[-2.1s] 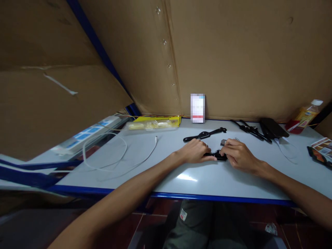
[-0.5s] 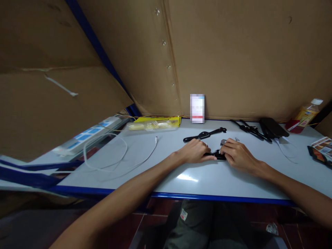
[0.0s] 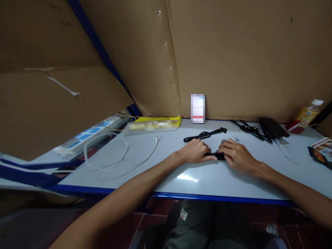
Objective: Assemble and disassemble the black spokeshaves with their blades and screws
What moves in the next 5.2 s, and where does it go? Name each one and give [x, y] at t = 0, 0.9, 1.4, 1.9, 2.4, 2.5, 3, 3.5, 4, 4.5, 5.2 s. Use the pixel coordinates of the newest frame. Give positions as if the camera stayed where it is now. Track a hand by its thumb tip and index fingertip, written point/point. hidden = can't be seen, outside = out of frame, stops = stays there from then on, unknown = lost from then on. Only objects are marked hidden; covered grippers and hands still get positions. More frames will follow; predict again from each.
right hand: [224, 152]/[217, 156] [226, 152]/[220, 156] [221, 153]/[218, 155] stops

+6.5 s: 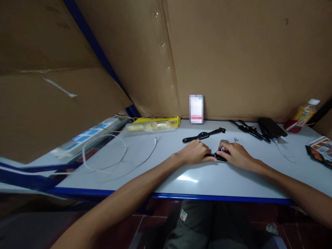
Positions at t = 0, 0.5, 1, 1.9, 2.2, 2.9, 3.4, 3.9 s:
black spokeshave: [219, 158] [220, 157] [220, 157] [214, 144] [208, 137] stops
spokeshave blade with black cap: hidden [222, 150] [226, 146] [229, 145] stops
left hand: [217, 160]/[204, 158] [217, 161]/[204, 158] [218, 160]/[204, 158] [211, 148]/[198, 148] [205, 141]/[194, 142] [205, 141]/[193, 142] [203, 142]/[194, 140] [200, 141]/[194, 140]
right hand: [218, 152]/[219, 153] [221, 146]/[222, 149] [226, 142]/[228, 144] [239, 132]/[238, 132] [239, 133]/[238, 133] [238, 137]/[237, 137] [236, 137]/[235, 138] [249, 125]/[249, 126]

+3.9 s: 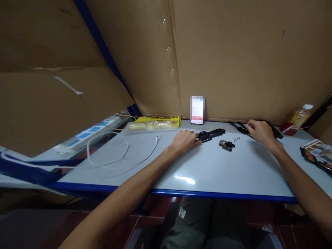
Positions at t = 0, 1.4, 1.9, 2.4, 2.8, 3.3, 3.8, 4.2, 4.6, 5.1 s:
black spokeshave: [243, 130] [245, 133] [244, 132] [237, 130] [216, 159] stops
spokeshave blade with black cap: [228, 145] [228, 145] [228, 145] [228, 145] [228, 145] [228, 145] [229, 137] stops
left hand: [200, 141]/[194, 140] [203, 141]/[212, 137] [199, 137]/[208, 133] [199, 133]/[206, 128] [199, 127]/[203, 124] [200, 128]/[204, 125] [201, 130]/[204, 128] [205, 134]/[206, 136] [211, 144]/[207, 149] [212, 146]/[206, 152]
right hand: [247, 126]/[247, 128] [250, 140]/[249, 140] [248, 139]/[249, 139] [246, 139]/[245, 139] [234, 164]/[231, 165] [230, 164]/[230, 162] [232, 142]/[231, 143] [220, 156]/[218, 157] [222, 155]/[218, 157] [220, 153]/[219, 157]

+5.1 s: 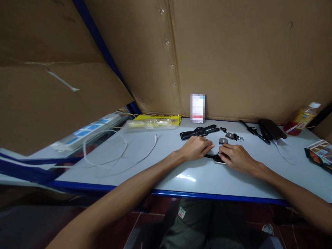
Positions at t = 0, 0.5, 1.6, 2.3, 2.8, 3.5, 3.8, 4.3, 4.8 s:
left hand: [213, 146]/[207, 151] [214, 148]/[207, 153] [213, 149]/[204, 156] stops
right hand: [221, 153]/[220, 157] [220, 153]/[220, 156] [225, 154]/[216, 155] [225, 153]/[214, 154] [224, 153]/[214, 155] [233, 146]/[225, 149] [225, 153]/[221, 160] stops

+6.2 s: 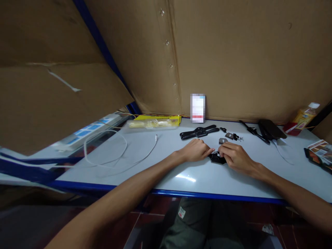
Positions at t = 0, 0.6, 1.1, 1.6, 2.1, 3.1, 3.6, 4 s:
right hand: [225, 152]/[222, 160] [224, 154]/[221, 161] [259, 125]/[268, 118] [262, 128]/[272, 127] [263, 129]/[272, 127] [218, 156]/[216, 158] stops

